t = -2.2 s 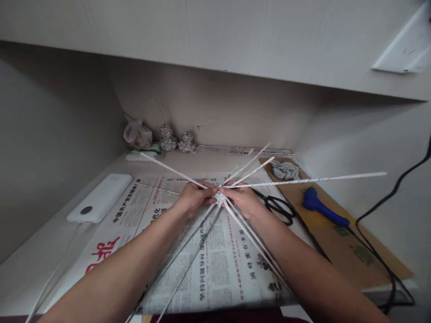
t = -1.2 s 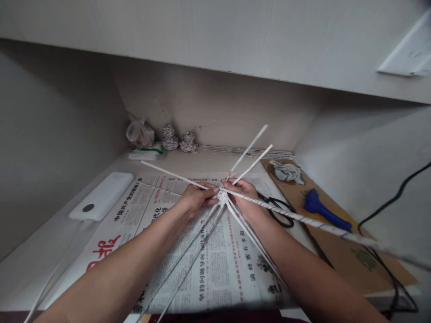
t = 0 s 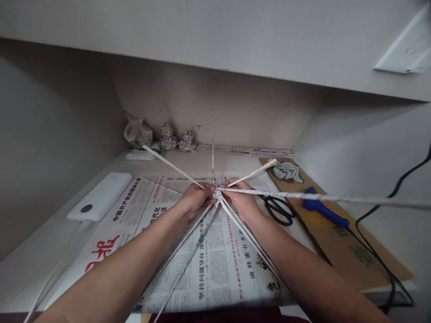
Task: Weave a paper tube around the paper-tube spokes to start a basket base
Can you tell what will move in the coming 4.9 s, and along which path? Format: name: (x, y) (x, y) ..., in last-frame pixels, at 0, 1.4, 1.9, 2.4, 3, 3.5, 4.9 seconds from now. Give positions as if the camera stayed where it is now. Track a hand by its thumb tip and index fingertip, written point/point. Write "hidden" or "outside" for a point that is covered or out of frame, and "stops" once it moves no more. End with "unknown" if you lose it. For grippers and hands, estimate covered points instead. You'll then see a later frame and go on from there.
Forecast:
left hand: (220, 187)/(216, 189) (220, 191)/(214, 191) (221, 190)/(214, 190) (221, 192)/(214, 189) (220, 193)/(214, 190) (215, 181)/(211, 179) (219, 188)/(216, 186)
right hand: (219, 187)/(225, 185) (220, 188)/(218, 188) (219, 189)/(223, 191) (220, 189)/(224, 190) (223, 184)/(224, 191) (215, 190)/(213, 198) (212, 182)/(213, 187)

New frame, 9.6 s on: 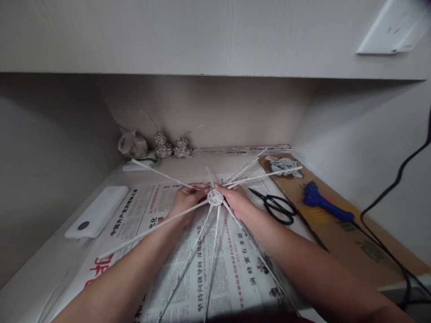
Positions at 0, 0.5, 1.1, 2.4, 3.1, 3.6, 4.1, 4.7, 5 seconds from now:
left hand: (213, 190)/(210, 188) (214, 193)/(210, 188) (216, 196)/(211, 188) (215, 199)/(210, 192) (216, 200)/(211, 194) (215, 196)/(209, 193) (212, 194)/(206, 193) stops

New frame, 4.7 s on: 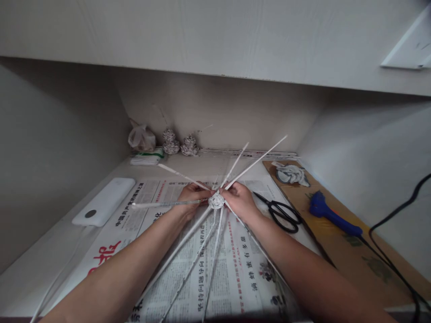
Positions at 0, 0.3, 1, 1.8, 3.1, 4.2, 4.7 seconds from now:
left hand: (218, 192)/(211, 191) (218, 193)/(214, 185) (218, 192)/(215, 192) (217, 188)/(212, 194) (221, 190)/(216, 189) (220, 191)/(217, 188) (220, 194)/(219, 191)

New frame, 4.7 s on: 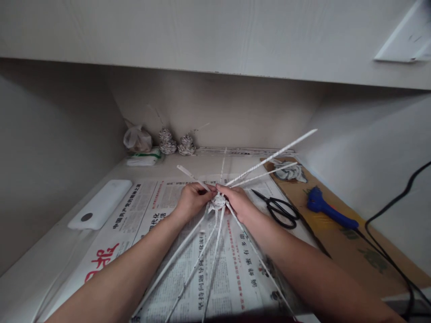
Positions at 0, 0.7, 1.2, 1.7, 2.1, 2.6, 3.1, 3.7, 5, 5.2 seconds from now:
left hand: (218, 193)/(217, 190) (216, 188)/(214, 188) (220, 193)/(213, 191) (218, 190)/(212, 189) (218, 190)/(212, 189) (220, 192)/(215, 190) (220, 191)/(213, 191) (214, 190)/(206, 192) (219, 194)/(213, 186) (220, 195)/(216, 186)
right hand: (216, 187)/(218, 196) (218, 190)/(219, 190) (219, 188)/(221, 191) (218, 189)/(224, 192) (218, 190)/(222, 192) (216, 192)/(219, 193) (218, 189)/(220, 190) (214, 190)/(216, 190) stops

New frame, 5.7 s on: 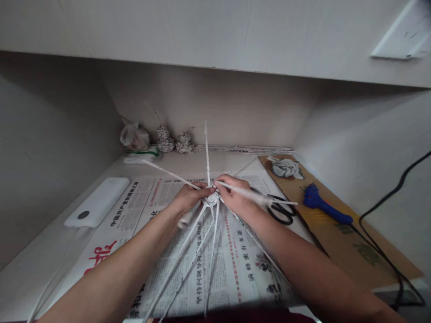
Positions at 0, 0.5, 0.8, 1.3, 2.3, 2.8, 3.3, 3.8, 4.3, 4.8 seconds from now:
woven paper-tube basket base with spokes: (212, 197) (195, 181) (201, 181) (198, 178) (216, 194) (220, 196) (219, 198) (218, 199) (217, 200) (217, 203)
left hand: (218, 190)/(214, 190) (198, 170)/(193, 176) (200, 171)/(195, 175) (195, 171)/(192, 175) (214, 186)/(213, 188) (218, 195)/(216, 194) (214, 189)/(210, 189) (214, 190)/(206, 190) (214, 192)/(205, 189) (217, 196)/(211, 190)
right hand: (217, 184)/(214, 184) (210, 195)/(221, 204) (216, 184)/(222, 162) (214, 184)/(210, 180) (214, 179)/(216, 191) (215, 183)/(217, 185) (215, 187)/(216, 188) (215, 186)/(216, 191) (213, 190)/(214, 191) (214, 193)/(216, 193)

